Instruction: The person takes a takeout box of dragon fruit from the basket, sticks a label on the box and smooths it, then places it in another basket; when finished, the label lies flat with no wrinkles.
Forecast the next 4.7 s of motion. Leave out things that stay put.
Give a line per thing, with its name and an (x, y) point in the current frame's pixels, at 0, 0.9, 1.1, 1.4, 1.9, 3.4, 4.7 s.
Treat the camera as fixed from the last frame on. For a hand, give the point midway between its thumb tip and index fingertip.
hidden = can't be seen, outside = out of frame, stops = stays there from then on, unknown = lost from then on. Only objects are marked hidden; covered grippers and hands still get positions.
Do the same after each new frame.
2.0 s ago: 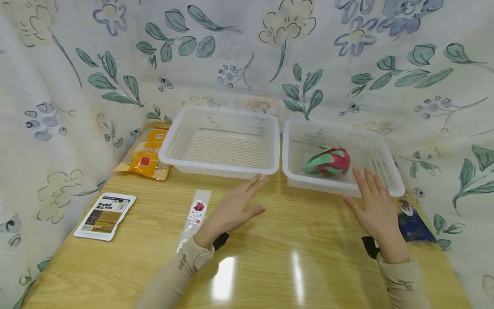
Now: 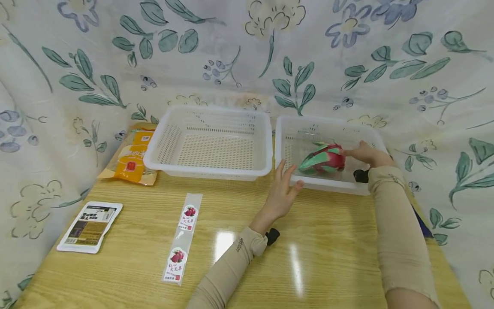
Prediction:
clear takeout box of dragon fruit: (324, 158) (323, 157) (322, 156) (322, 155) (328, 152) (295, 156) (260, 219)
left hand: (294, 172) (293, 173) (294, 173) (293, 173) (297, 169) (245, 154) (218, 207)
right hand: (347, 145) (347, 155) (348, 155) (349, 153) (359, 147) (333, 153) (296, 217)

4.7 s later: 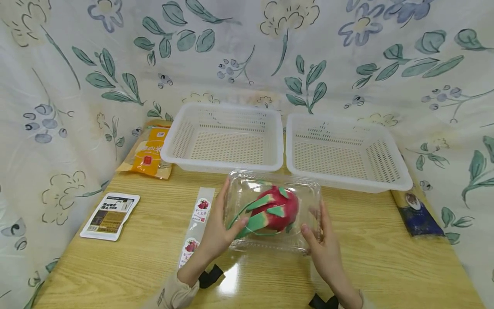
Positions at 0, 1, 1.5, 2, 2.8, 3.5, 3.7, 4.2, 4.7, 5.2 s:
clear takeout box of dragon fruit: (272, 211) (268, 225) (266, 225) stops
white sticker backing strip: (197, 227) (197, 227) (197, 227) (192, 225) (186, 231) (187, 227) (196, 230) (241, 242) (245, 250) (245, 250)
dragon fruit label sticker: (201, 210) (201, 210) (201, 210) (197, 212) (186, 217) (189, 206) (201, 208) (249, 226) (257, 236) (256, 238)
left hand: (233, 198) (232, 211) (217, 203) (192, 213) (178, 221) (187, 213) (196, 214) (242, 224) (254, 235) (256, 233)
right hand: (308, 210) (301, 225) (302, 227) (301, 227) (301, 227) (302, 225) (304, 216) (264, 216) (262, 219) (260, 220)

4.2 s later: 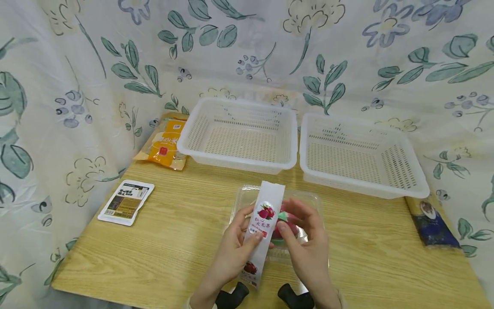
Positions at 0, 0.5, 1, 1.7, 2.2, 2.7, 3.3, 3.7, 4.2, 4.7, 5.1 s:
white sticker backing strip: (261, 233) (267, 240) (268, 240) (249, 233) (211, 225) (205, 226) (202, 225) (207, 225) stops
dragon fruit label sticker: (263, 221) (271, 231) (270, 232) (255, 237) (232, 248) (239, 252) (259, 243) (274, 231) (274, 226) (281, 220) (281, 217)
left hand: (257, 219) (268, 230) (270, 228) (252, 224) (213, 213) (203, 203) (200, 201) (198, 200) (246, 215) (273, 221) (271, 223)
right hand: (280, 212) (277, 214) (275, 216) (255, 229) (236, 254) (245, 253) (267, 243) (279, 229) (275, 213) (274, 207) (271, 204)

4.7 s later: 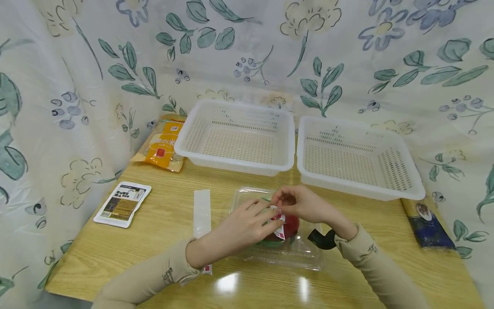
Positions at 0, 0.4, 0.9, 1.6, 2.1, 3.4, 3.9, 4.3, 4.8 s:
clear takeout box of dragon fruit: (276, 227) (276, 227) (276, 227) (276, 227) (276, 227) (277, 221) (271, 211) (269, 196) (265, 168)
dragon fruit label sticker: (278, 222) (278, 219) (274, 222) (275, 220) (277, 216) (277, 217) (271, 205) (270, 185) (265, 156)
left hand: (270, 223) (268, 225) (272, 243) (272, 245) (278, 231) (248, 217) (239, 210) (235, 193) (225, 156)
right hand: (271, 209) (268, 206) (266, 212) (276, 227) (278, 217) (311, 221) (308, 205) (309, 187) (306, 158)

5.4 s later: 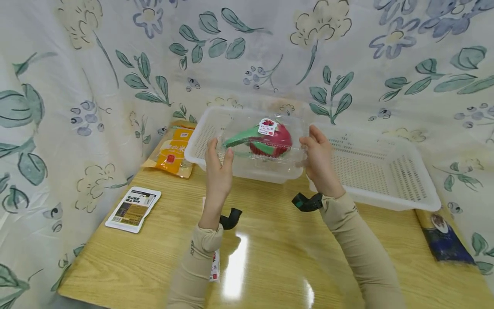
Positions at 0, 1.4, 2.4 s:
clear takeout box of dragon fruit: (264, 142) (238, 137) (239, 146)
dragon fruit label sticker: (267, 127) (238, 127) (240, 138)
left hand: (218, 142) (212, 156) (213, 157)
right hand: (303, 131) (263, 127) (265, 141)

